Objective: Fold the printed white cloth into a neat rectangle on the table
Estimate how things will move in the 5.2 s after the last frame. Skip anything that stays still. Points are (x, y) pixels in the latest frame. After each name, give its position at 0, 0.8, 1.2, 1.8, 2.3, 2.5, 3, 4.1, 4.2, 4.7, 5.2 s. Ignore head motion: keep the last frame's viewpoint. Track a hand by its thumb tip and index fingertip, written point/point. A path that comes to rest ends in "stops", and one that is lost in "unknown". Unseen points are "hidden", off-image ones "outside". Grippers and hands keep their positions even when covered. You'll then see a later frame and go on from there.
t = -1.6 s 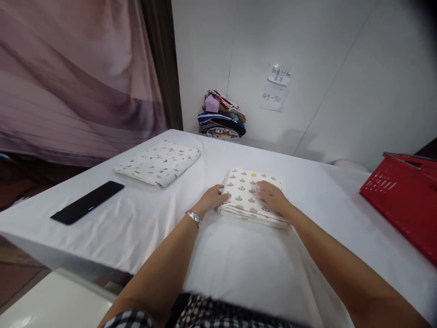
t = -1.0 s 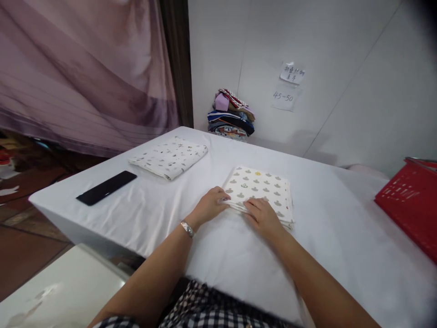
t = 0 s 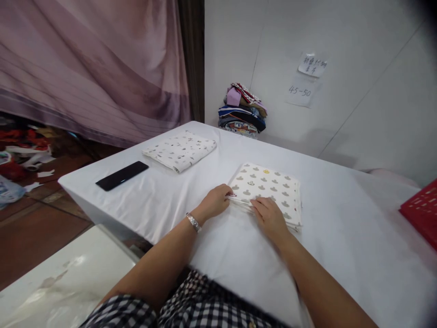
left hand: (225, 200)/(234, 196) (237, 201)/(240, 200) (238, 202)/(241, 198) (243, 205)/(245, 207) stops
right hand: (254, 208)/(249, 202) (254, 211)/(248, 202) (257, 208)/(249, 200) (258, 208)/(253, 204) (259, 208)/(254, 204) (258, 208)/(254, 204) (258, 208)/(255, 208) (259, 212)/(254, 210) (259, 211)/(255, 209) (259, 211)/(254, 209) (261, 214)/(254, 210)

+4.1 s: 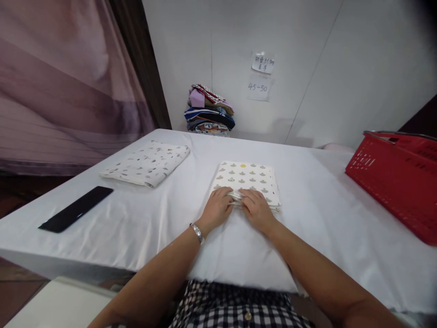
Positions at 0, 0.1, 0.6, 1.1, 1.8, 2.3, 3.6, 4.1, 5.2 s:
left hand: (230, 204)/(233, 205) (230, 204)/(233, 205) (227, 203)/(233, 200) (230, 203)/(233, 202) (235, 203)/(237, 204) (231, 201)/(237, 197) (239, 208)/(247, 201) (234, 198)/(240, 191) (227, 193)/(229, 185)
right hand: (244, 204)/(239, 204) (243, 204)/(239, 203) (243, 204)/(238, 203) (246, 205)/(239, 204) (249, 205)/(243, 201) (251, 205)/(244, 200) (249, 193)/(246, 187) (268, 174)/(270, 177) (274, 169)/(273, 173)

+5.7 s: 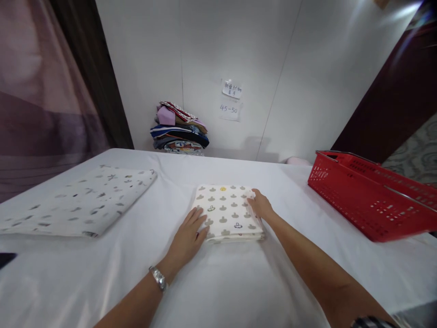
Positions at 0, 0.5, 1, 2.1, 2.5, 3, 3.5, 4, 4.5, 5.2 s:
left hand: (207, 228)/(208, 217) (207, 228)/(209, 216) (207, 230)/(210, 218) (211, 232)/(216, 223) (210, 232)/(216, 223) (210, 232)/(216, 223) (209, 226)/(210, 216) (214, 234)/(219, 230) (213, 234)/(216, 234) (215, 238)/(217, 238)
right hand: (250, 198)/(252, 191) (252, 199)/(254, 192) (249, 188)/(251, 184) (222, 194)/(226, 184) (205, 200)/(207, 189) (254, 195)/(255, 191) (263, 215)/(258, 211) (255, 234)/(249, 229) (255, 236)/(248, 233) (259, 237)/(250, 233)

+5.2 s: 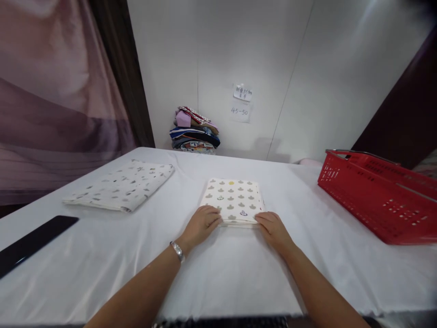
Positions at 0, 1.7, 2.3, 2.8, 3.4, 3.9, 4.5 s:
left hand: (221, 219)/(223, 220) (194, 193)/(189, 181) (233, 207)/(234, 202) (266, 223)/(265, 220) (264, 221)/(266, 219) (265, 222)/(265, 220) (262, 220)/(260, 222)
right hand: (260, 224)/(253, 219) (251, 195)/(251, 189) (270, 219)/(267, 217) (269, 222)/(265, 219) (272, 224)/(269, 225) stops

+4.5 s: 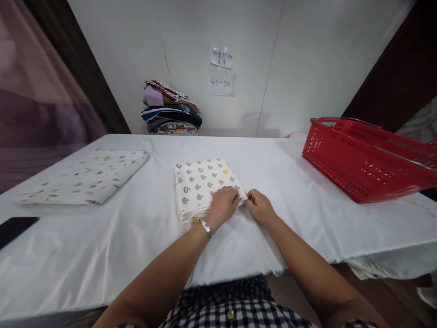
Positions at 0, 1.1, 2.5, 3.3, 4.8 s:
left hand: (239, 198)/(238, 200) (242, 200)/(241, 200) (233, 203)/(233, 206) (179, 213)/(177, 217) (197, 196)/(192, 182)

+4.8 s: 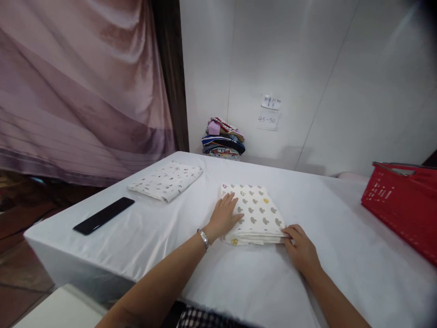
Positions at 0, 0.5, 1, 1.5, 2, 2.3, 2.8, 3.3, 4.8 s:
folded white cloth with gray motifs and yellow smiley: (251, 213) (248, 212) (248, 213) (247, 215) (251, 217) (256, 216) (279, 205) (277, 215) (275, 216)
left hand: (241, 215)/(238, 201) (242, 218)/(239, 206) (242, 220)/(239, 207) (242, 220)/(239, 207) (241, 221)/(239, 207) (240, 219)/(239, 204) (237, 214)/(239, 208) (245, 213)/(242, 205) (248, 210)/(245, 211)
right hand: (287, 237)/(281, 232) (265, 207)/(262, 198) (253, 198)/(255, 191) (236, 191)/(238, 183) (230, 190)/(231, 187) (242, 191)/(247, 188) (297, 205)/(307, 209) unknown

